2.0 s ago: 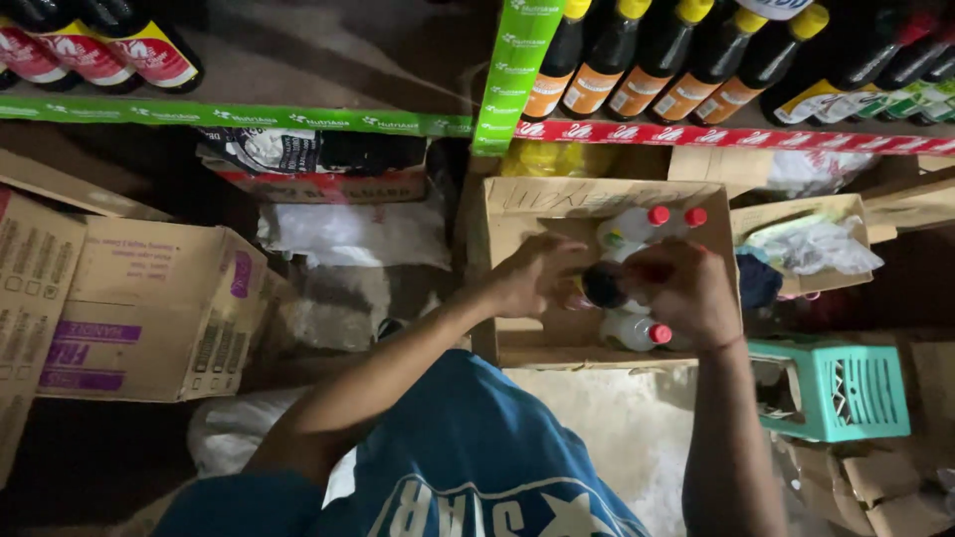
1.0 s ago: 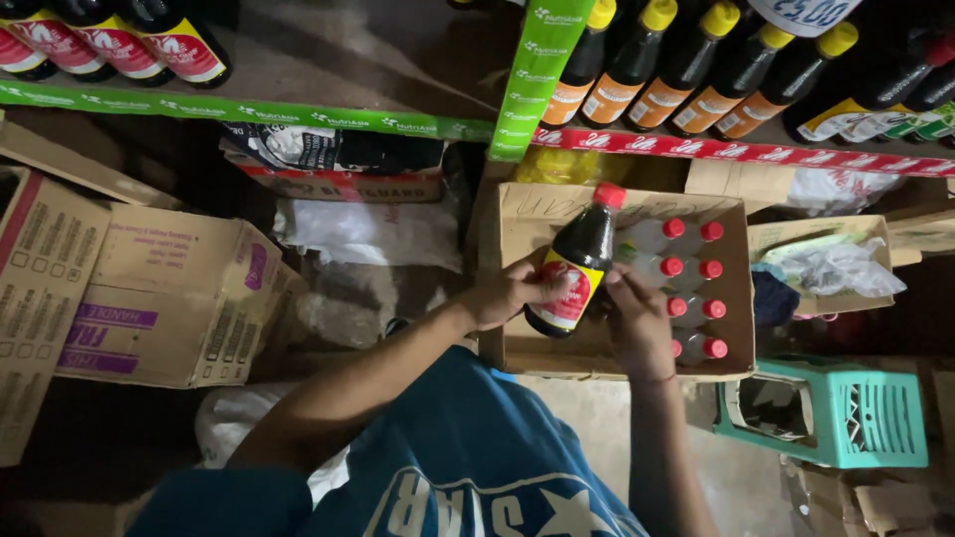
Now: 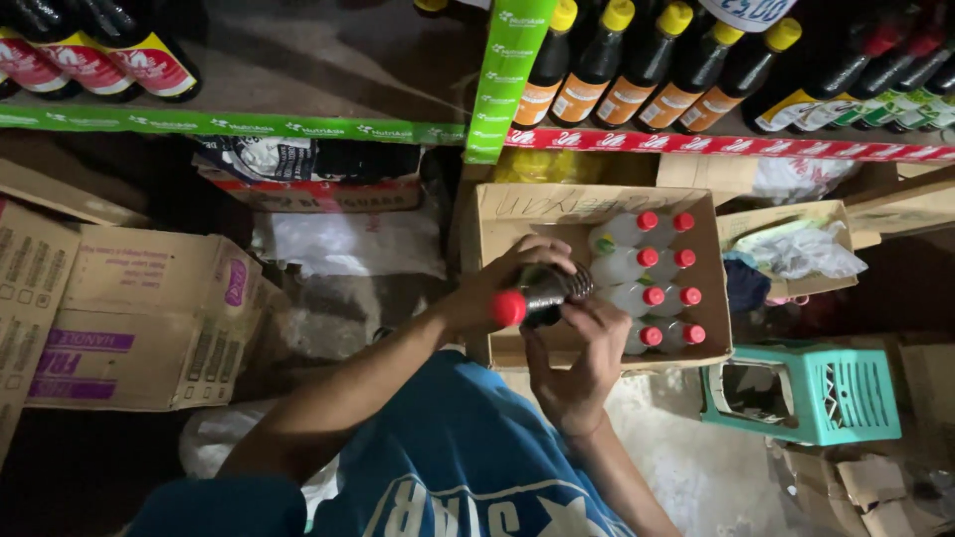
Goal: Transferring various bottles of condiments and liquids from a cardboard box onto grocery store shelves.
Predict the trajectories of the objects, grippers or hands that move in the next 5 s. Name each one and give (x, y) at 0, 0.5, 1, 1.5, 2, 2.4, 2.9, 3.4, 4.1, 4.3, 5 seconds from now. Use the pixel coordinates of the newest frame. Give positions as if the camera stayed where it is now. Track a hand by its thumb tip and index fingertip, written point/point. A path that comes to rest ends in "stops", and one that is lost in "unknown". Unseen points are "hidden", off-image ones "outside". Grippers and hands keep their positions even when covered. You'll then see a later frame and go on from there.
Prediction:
dark soy sauce bottle with red cap and red-yellow label: (543, 294) (553, 305) (583, 292) (573, 295) (537, 291) (541, 276) (435, 244) (267, 172) (230, 135) (224, 125) (221, 103)
left hand: (549, 311)/(569, 273) (556, 321)/(576, 273) (524, 321)/(541, 233) (536, 354)/(559, 284) (526, 280)/(535, 280) (524, 264)/(539, 270) (444, 292)/(425, 233) (294, 221)/(259, 164) (246, 175)/(197, 126) (242, 171)/(187, 120) (244, 149)/(182, 116)
right hand: (528, 329)/(566, 307) (534, 331)/(576, 299) (652, 320)/(646, 277) (626, 288)/(616, 269) (567, 226)/(557, 243) (567, 223)/(558, 227) (449, 190)/(462, 194) (307, 228)/(309, 193) (263, 172)/(266, 140) (259, 170)/(265, 145) (258, 150)/(260, 111)

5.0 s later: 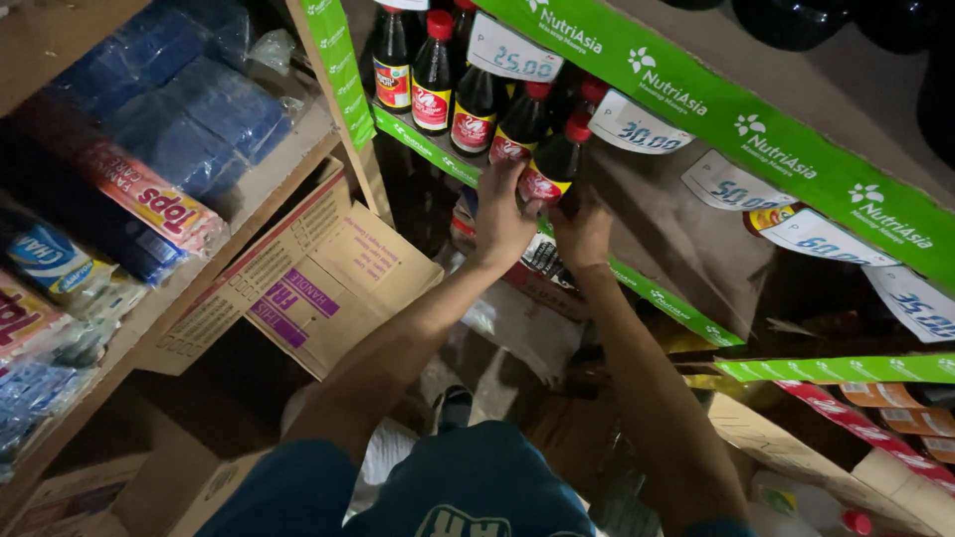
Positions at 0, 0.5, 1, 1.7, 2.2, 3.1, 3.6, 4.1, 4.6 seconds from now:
dark soy sauce bottle with red cap and red-yellow label: (554, 164) (561, 154) (567, 148) (557, 147) (532, 134) stops
left hand: (540, 201)/(520, 159) (546, 189)/(528, 164) (548, 189)/(533, 166) (542, 206)/(533, 171) (546, 304)/(541, 273) outside outside/(744, 535) outside/(725, 516) outside/(804, 520)
right hand: (546, 205)/(569, 180) (549, 194)/(575, 185) (556, 189)/(577, 184) (557, 193)/(575, 179) (608, 281)/(615, 266) outside outside outside outside

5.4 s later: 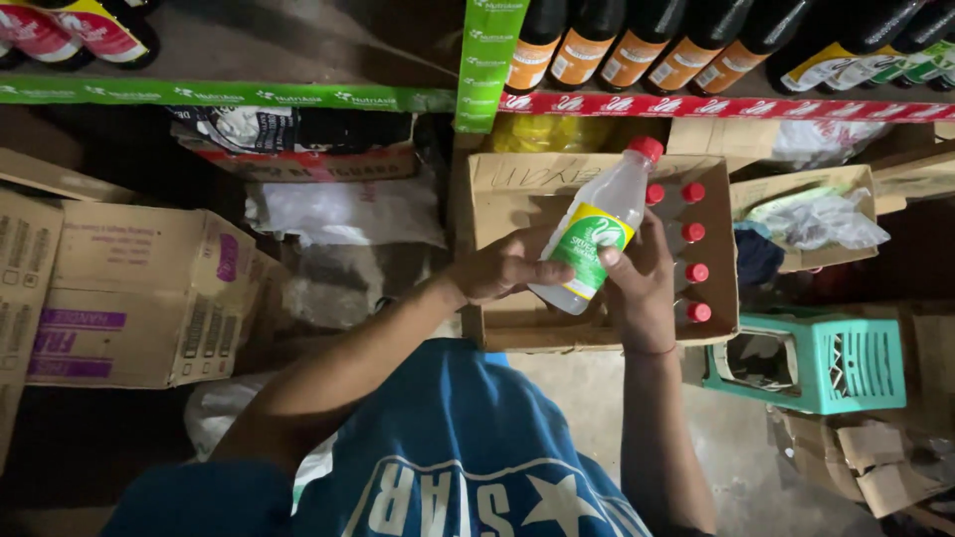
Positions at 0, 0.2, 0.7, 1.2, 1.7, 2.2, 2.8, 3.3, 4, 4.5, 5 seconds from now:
clear vinegar bottle with red cap and green label: (595, 233) (590, 236) (530, 232) (415, 164) (389, 80) (409, 54) (427, 54) (418, 37) stops
clear vinegar bottle with red cap and green label: (627, 278) (627, 278) (627, 278) (627, 278) (627, 278) (627, 278) (627, 278) (627, 278) (627, 278) (628, 288) (634, 306)
left hand: (565, 276)/(591, 251) (555, 283)/(589, 245) (508, 296)/(533, 242) (420, 221)/(398, 141) (384, 135)/(374, 60) (405, 103)/(397, 38) (411, 101)/(398, 33) (378, 99)/(349, 39) (553, 293)/(560, 271) (582, 312)/(590, 276) (625, 298)/(644, 289)
right hand: (613, 246)/(624, 202) (615, 249)/(622, 210) (567, 248)/(549, 223) (412, 223)/(430, 178) (385, 137)/(412, 102) (397, 116)/(422, 81) (398, 134)/(417, 87) (454, 185)/(474, 155) (634, 285)/(669, 272) (643, 280)/(661, 276) (712, 242)/(709, 268)

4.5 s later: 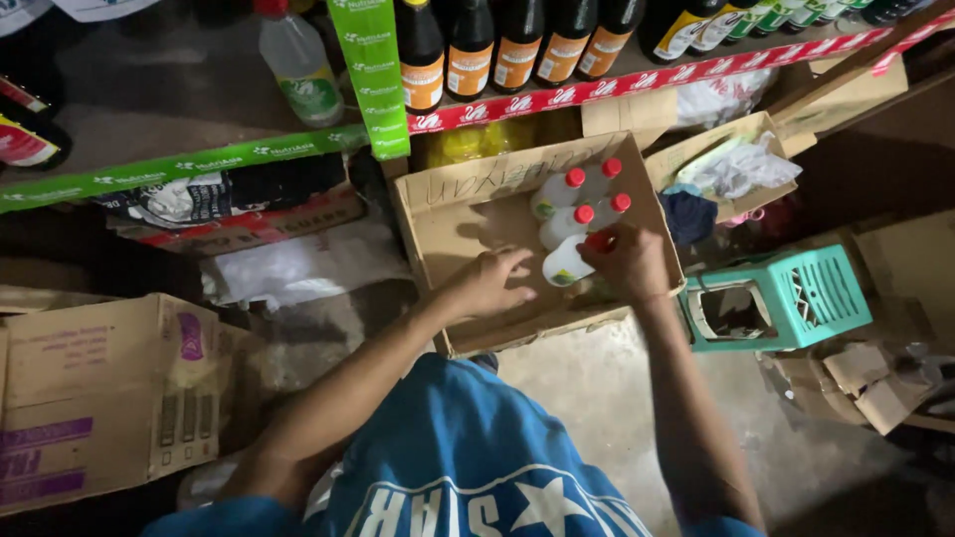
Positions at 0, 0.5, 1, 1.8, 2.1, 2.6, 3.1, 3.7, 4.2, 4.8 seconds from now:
clear vinegar bottle with red cap and green label: (571, 260) (571, 272) (516, 263) (507, 247) (500, 265) (497, 271) (475, 279) (448, 269) (343, 170) (331, 147)
left hand: (532, 293)/(532, 257) (561, 267)/(579, 255) (496, 221)/(552, 257) (466, 245)/(476, 198) (452, 270)/(456, 235) (447, 290)/(454, 244) (475, 236)/(487, 186) (465, 229)/(470, 195) (338, 213)/(310, 159) (326, 184)/(292, 131)
right hand: (581, 248)/(597, 240) (615, 191)/(622, 216) (587, 201)/(578, 221) (501, 296)/(532, 257) (496, 290)/(551, 263) (495, 297)/(544, 266) (495, 330)/(453, 290) (433, 328)/(431, 295) (333, 222)/(344, 187) (314, 189)/(330, 151)

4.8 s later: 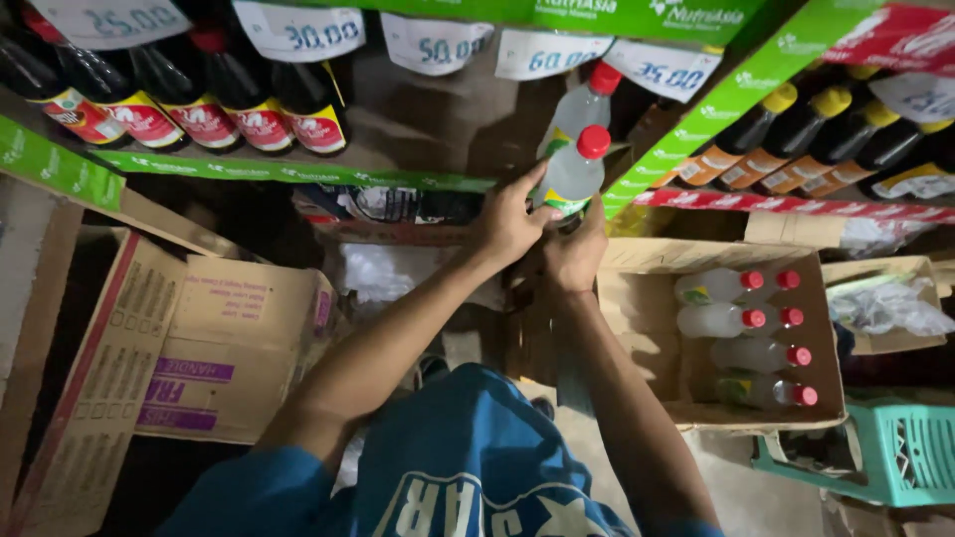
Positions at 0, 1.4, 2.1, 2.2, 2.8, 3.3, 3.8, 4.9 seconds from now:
clear vinegar bottle with red cap and green label: (576, 116) (576, 116) (576, 116) (576, 116) (566, 105) (568, 108) (565, 107) (554, 104)
clear vinegar bottle with red cap and green label: (570, 179) (589, 145) (583, 135) (583, 136) (587, 133) (587, 133) (587, 133) (571, 124)
left hand: (561, 212)/(548, 156) (577, 187)/(548, 126) (568, 178)/(545, 121) (567, 180)/(546, 121) (546, 124)/(545, 85) (549, 128)/(563, 85) (549, 139)/(545, 85) (534, 154)/(538, 117)
right hand: (549, 214)/(579, 185) (550, 222)/(591, 189) (549, 215)/(583, 176) (552, 209)/(582, 173) (540, 213)/(591, 164) (540, 213)/(591, 168) (539, 214)/(593, 168) (532, 215)/(589, 159)

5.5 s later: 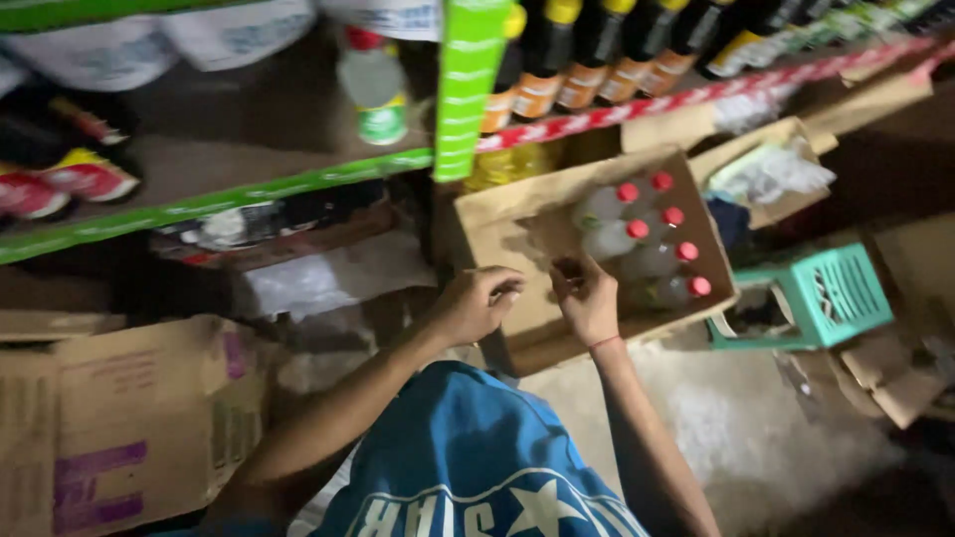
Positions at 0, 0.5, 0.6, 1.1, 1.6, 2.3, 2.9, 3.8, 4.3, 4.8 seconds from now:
clear vinegar bottle with red cap and green label: (668, 292) (661, 298) (661, 297) (668, 301) (652, 289) (594, 292) (549, 265) (447, 261) (338, 223) (309, 162)
left hand: (517, 294)/(524, 280) (635, 325)/(638, 314) (636, 326)/(638, 314) (622, 325)/(622, 306) (637, 325)/(645, 262) (596, 304)/(602, 280) (564, 297)/(541, 243) (469, 285)/(442, 236) (363, 253)/(312, 205) (328, 194)/(286, 144)
right hand: (554, 271)/(559, 262) (674, 300)/(678, 278) (674, 300)/(679, 274) (673, 307)/(681, 289) (686, 276)/(690, 268) (614, 234)/(597, 240) (587, 255)/(574, 267) (473, 313)/(481, 270) (371, 274)/(381, 223) (327, 217)/(337, 166)

